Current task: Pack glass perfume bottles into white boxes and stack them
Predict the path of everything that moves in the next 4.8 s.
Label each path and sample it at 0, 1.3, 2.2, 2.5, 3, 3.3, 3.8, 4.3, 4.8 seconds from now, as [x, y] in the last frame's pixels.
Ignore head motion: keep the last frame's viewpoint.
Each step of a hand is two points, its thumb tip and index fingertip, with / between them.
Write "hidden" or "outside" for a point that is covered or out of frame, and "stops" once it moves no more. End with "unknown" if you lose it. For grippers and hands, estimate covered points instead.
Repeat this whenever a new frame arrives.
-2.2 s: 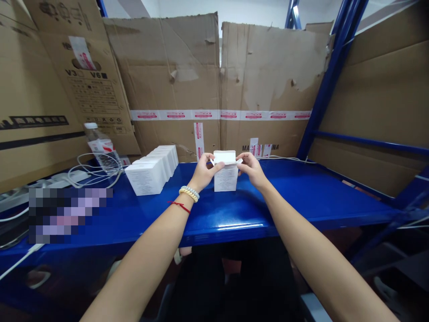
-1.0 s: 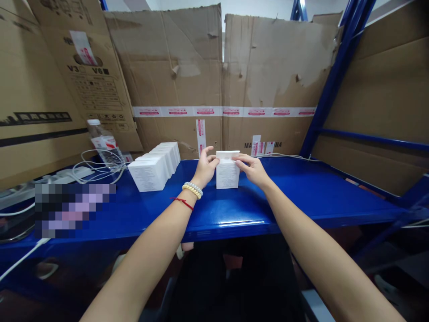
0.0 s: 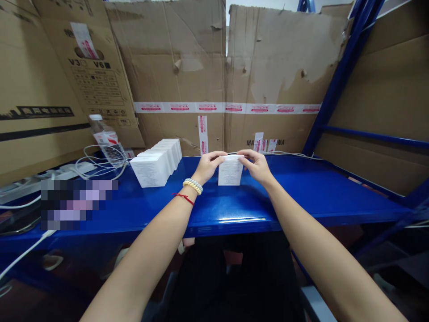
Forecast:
white perfume box with picture: [230, 171] [229, 169] [162, 183] [146, 179] [147, 175] [149, 171] [142, 179] stops
left hand: [225, 158]/[227, 156] [224, 176]/[225, 159] [173, 182]/[149, 169] [159, 179]/[130, 165] [162, 175]/[135, 160] [167, 170]/[136, 148] [214, 170]/[212, 163] [214, 178]/[212, 178] [214, 178]/[212, 179]
right hand: [238, 158]/[237, 153] [235, 175]/[233, 157] [223, 186]/[222, 167] [224, 186]/[222, 170] [224, 186]/[223, 177] [225, 186]/[223, 178] [228, 182]/[227, 176] stops

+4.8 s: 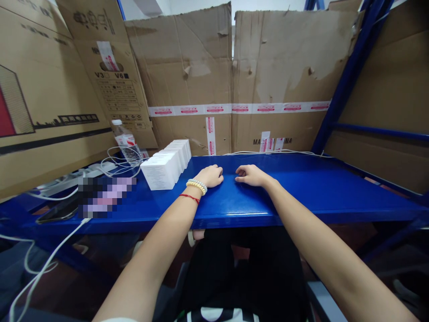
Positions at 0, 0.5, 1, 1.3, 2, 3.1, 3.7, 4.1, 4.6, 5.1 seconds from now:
white perfume box with picture: [158, 175] [158, 175] [158, 175] [158, 175] [158, 175] [184, 178] [221, 164] [227, 159] [225, 160] [224, 160]
left hand: [222, 176]/[220, 177] [222, 176]/[220, 177] [222, 176]/[221, 176] [222, 176]/[221, 177] [221, 167]/[215, 172] [194, 177]/[168, 151] [217, 161]/[220, 156] [233, 173]/[223, 154] [224, 175]/[222, 153] [224, 176]/[221, 153]
right hand: [236, 179]/[235, 175] [236, 180]/[235, 176] [237, 180]/[236, 176] [237, 179]/[236, 176] [237, 180]/[237, 176] [236, 179]/[235, 175] [219, 165]/[223, 156] [227, 156]/[231, 155] [227, 162]/[229, 158] [230, 164]/[226, 157]

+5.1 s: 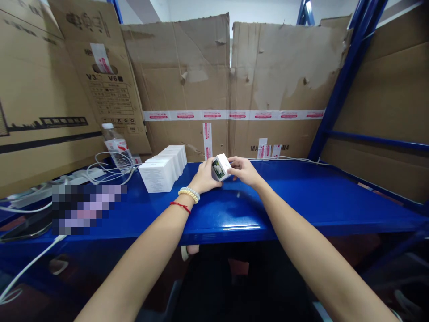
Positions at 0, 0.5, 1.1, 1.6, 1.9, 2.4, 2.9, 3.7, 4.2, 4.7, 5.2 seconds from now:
white perfume box with picture: [221, 167] [221, 168] [221, 166] [224, 168] [223, 169] [221, 171] [222, 171] [229, 177] [221, 169] [216, 170] [221, 173]
left hand: [221, 184]/[218, 160] [226, 185]/[211, 162] [223, 182]/[210, 167] [214, 178]/[209, 162] [217, 181]/[215, 172] [218, 185]/[212, 183] [220, 184]/[218, 179] [223, 186]/[223, 174] [219, 180]/[215, 174] [217, 170]/[209, 152] [221, 168]/[208, 162]

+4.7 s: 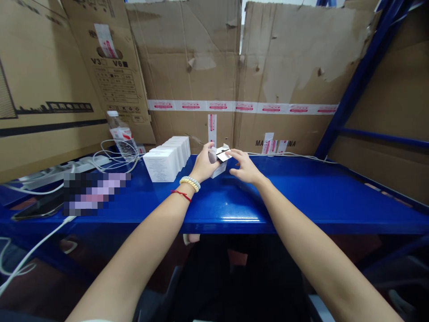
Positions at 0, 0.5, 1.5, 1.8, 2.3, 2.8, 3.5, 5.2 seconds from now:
white perfume box with picture: [220, 163] [225, 166] [228, 167] [228, 167] [227, 167] [231, 157] [219, 153] [214, 164]
left hand: [221, 162]/[214, 144] [225, 161]/[213, 154] [222, 165]/[221, 151] [220, 164]/[220, 152] [226, 174]/[218, 154] [228, 166]/[218, 156] [212, 154]/[212, 153] [206, 157]/[209, 158]
right hand: [231, 171]/[224, 153] [232, 158]/[228, 153] [236, 160]/[234, 151] [235, 161]/[233, 149] [233, 162]/[234, 159] [235, 154]/[243, 156] [254, 151]/[255, 154] [229, 165]/[231, 164]

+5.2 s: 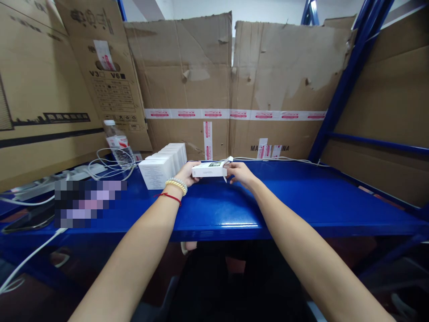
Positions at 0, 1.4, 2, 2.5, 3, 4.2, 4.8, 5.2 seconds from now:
white perfume box with picture: [210, 170] hidden [223, 160] [216, 161] [221, 168] [206, 157] [204, 168] [193, 174]
white cardboard liner insert: hidden hidden hidden hidden hidden [240, 152] [227, 170] [228, 169]
right hand: [224, 171]/[226, 170] [261, 170]/[272, 158] [228, 160]/[234, 155] [226, 171]/[224, 158] [227, 170]/[233, 170] [243, 152]/[245, 157] [234, 163]/[239, 165] [233, 164]/[239, 166]

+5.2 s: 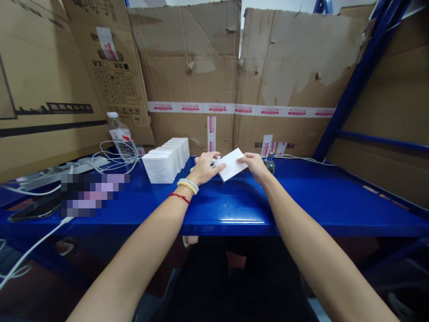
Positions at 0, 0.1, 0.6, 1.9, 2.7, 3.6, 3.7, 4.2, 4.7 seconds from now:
white perfume box with picture: [212, 166] [212, 166] [212, 166] [212, 166] hidden [223, 169] [234, 171] [238, 166] [247, 153]
white cardboard liner insert: [232, 165] [232, 164] [231, 160] [229, 155] [223, 155] [192, 137] [199, 141] [210, 149] [195, 144]
left hand: [223, 164]/[220, 156] [229, 174]/[224, 157] [228, 173]/[223, 156] [212, 152]/[214, 148] [229, 171]/[215, 153] [205, 148]/[180, 134] [208, 153]/[184, 136] [213, 163]/[198, 142] [207, 150]/[188, 144]
right hand: [237, 160]/[243, 162] [237, 159]/[243, 162] [241, 148]/[238, 155] [240, 158]/[244, 147] [230, 158]/[235, 150] [212, 180]/[221, 171] [221, 175]/[236, 168] [241, 178]/[244, 156] [241, 171]/[253, 142]

